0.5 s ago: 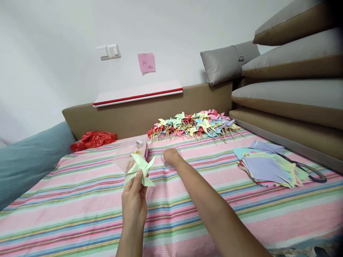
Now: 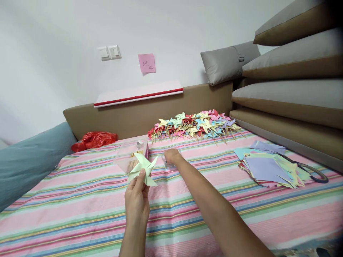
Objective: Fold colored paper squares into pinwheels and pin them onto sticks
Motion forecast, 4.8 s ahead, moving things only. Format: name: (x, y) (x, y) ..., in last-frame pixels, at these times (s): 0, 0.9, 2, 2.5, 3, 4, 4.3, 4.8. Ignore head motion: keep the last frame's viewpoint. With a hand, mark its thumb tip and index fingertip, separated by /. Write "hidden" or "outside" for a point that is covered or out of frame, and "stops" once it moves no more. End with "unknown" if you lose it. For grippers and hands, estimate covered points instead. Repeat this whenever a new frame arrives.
light green paper pinwheel: (143, 168) (143, 168) (146, 167) (164, 168) (173, 168) (175, 171) (178, 170) (180, 173)
small metal pin: hidden hidden (175, 149) (199, 177) (200, 178) (195, 176) (193, 175) (185, 179)
left hand: (143, 171)/(144, 168) (143, 170)/(144, 168) (147, 169)/(146, 168) (164, 169)/(163, 171) (173, 169)/(172, 172) (176, 171)/(176, 172) (178, 173)/(178, 174) (181, 175)/(183, 178)

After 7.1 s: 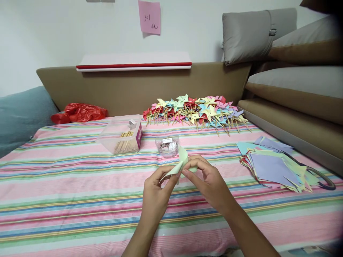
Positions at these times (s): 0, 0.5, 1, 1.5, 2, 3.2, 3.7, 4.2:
light green paper pinwheel: (180, 165) (183, 166) (183, 171) (181, 171) (180, 172) (184, 201) stops
left hand: (180, 173)/(182, 169) (180, 174)/(181, 171) (180, 175)/(183, 174) (179, 174)/(180, 174) (178, 176)/(179, 174) (171, 203)/(184, 193) stops
right hand: (184, 170)/(184, 173) (185, 171)/(182, 166) (184, 172)/(183, 172) (182, 172)/(180, 171) (182, 172)/(178, 170) (197, 194)/(185, 191) stops

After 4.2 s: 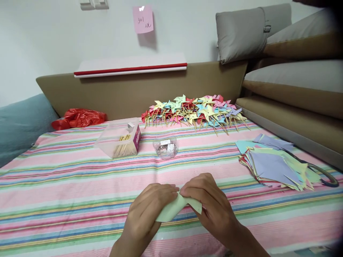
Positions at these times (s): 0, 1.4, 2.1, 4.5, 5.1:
light green paper pinwheel: (178, 204) (176, 200) (181, 185) (187, 161) (215, 152)
left hand: (168, 206)/(180, 198) (171, 197)/(181, 194) (179, 186)/(179, 188) unknown
right hand: (194, 198)/(181, 196) (188, 192)/(183, 194) (181, 183)/(182, 189) (188, 156)/(182, 161) (216, 151)/(211, 153)

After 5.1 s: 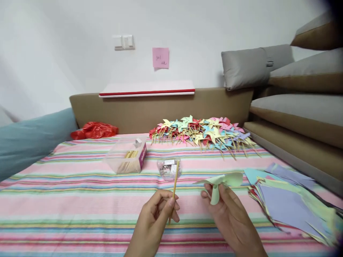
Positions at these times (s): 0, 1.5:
light green paper pinwheel: (220, 183) (200, 208)
wooden stick: (174, 191) (194, 198)
left hand: (174, 197)/(177, 203) (181, 208)/(189, 210)
right hand: (221, 183)/(216, 183) (210, 199)/(203, 199)

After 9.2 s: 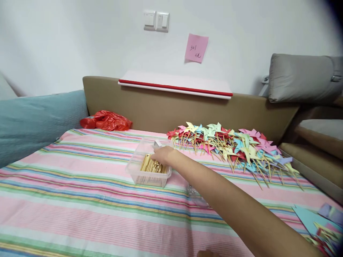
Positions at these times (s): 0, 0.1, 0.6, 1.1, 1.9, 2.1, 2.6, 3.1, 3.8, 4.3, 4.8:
purple paper square: hidden hidden outside outside outside outside (272, 246) outside outside outside outside

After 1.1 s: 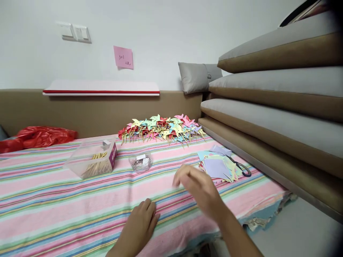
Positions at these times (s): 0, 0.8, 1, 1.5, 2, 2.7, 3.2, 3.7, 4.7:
purple paper square: (217, 168) (215, 165) (215, 159) (161, 174) (152, 191) (153, 192) (154, 192) (155, 192) (136, 189)
left hand: (156, 212)/(156, 217) (158, 211)/(158, 217) (158, 211)/(158, 217) (146, 183)/(148, 177) (144, 185)/(148, 188) (136, 187)/(139, 189) (138, 186)/(141, 187) (122, 180)/(119, 178) (133, 187)/(132, 180)

